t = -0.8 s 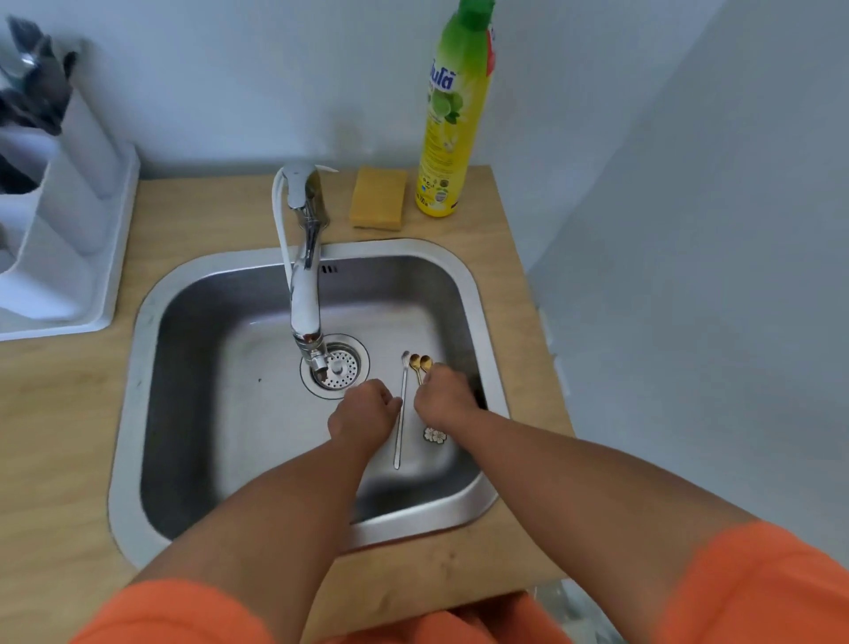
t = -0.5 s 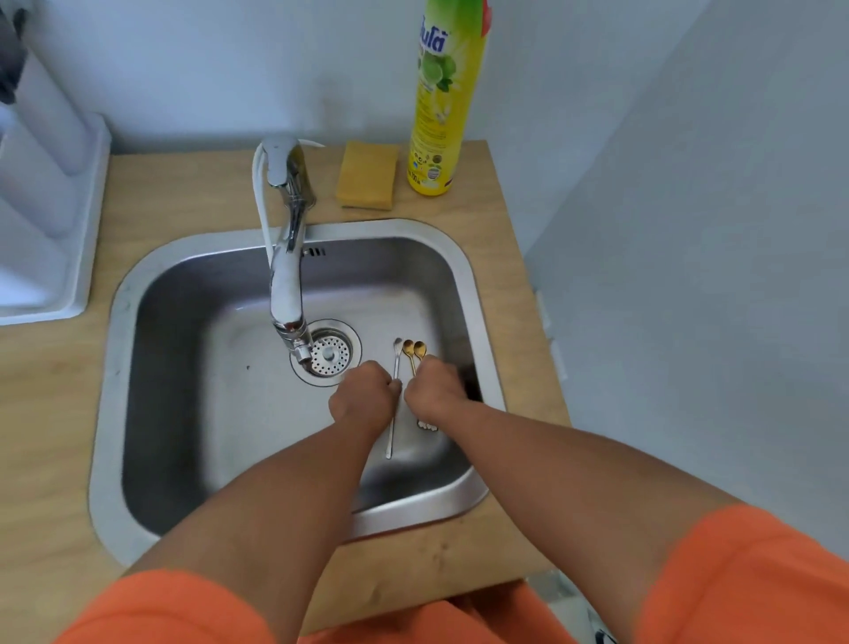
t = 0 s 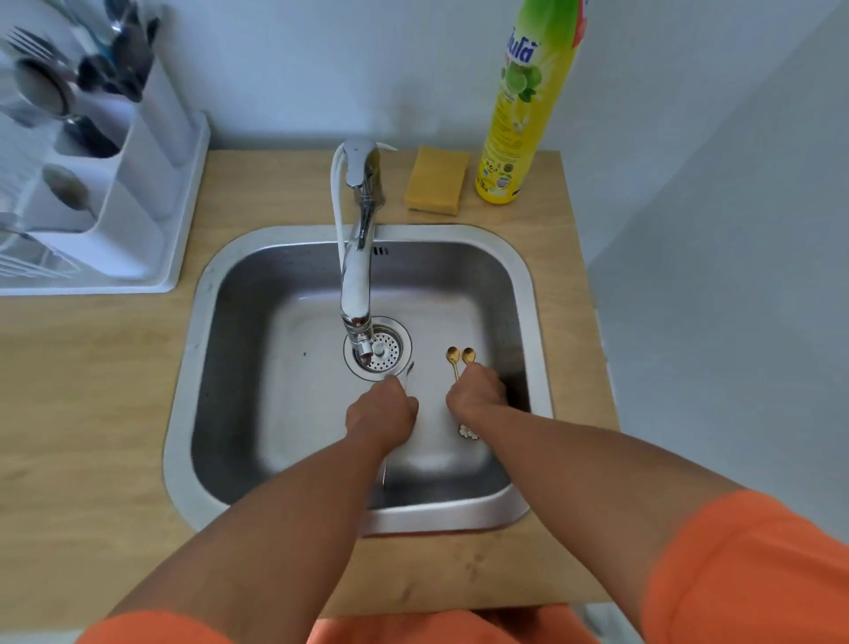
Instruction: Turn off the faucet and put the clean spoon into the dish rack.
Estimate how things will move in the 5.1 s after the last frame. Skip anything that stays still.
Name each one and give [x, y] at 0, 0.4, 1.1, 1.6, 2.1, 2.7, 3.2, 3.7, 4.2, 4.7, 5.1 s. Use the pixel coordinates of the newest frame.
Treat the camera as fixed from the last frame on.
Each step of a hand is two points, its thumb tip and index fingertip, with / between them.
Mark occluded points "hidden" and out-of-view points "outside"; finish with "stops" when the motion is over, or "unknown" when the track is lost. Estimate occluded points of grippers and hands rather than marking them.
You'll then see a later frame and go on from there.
long silver spoon: [395, 418] [293, 352] outside [17, 209] outside stops
small gold spoon: [459, 390] [414, 419] [208, 335] [53, 113] [60, 166] [29, 229] stops
small gold spoon: [471, 390] [471, 390] [471, 390] [471, 390] [471, 390] [471, 390] [471, 390] [470, 390] [408, 410] [154, 265] [28, 128]
left hand: [405, 395]/[394, 394] [291, 339]/[284, 347] outside [26, 223]/[27, 228] [64, 291]/[67, 304] [141, 391]/[132, 368] [147, 400]/[138, 353] stops
right hand: [461, 392]/[463, 389] [413, 410]/[419, 413] [209, 335]/[222, 333] [70, 92]/[79, 110] [78, 141]/[83, 158] [244, 320]/[232, 318] [440, 405]/[435, 404] [471, 398]/[474, 395] [397, 410]/[409, 409] [148, 271]/[161, 280] [28, 112]/[25, 126]

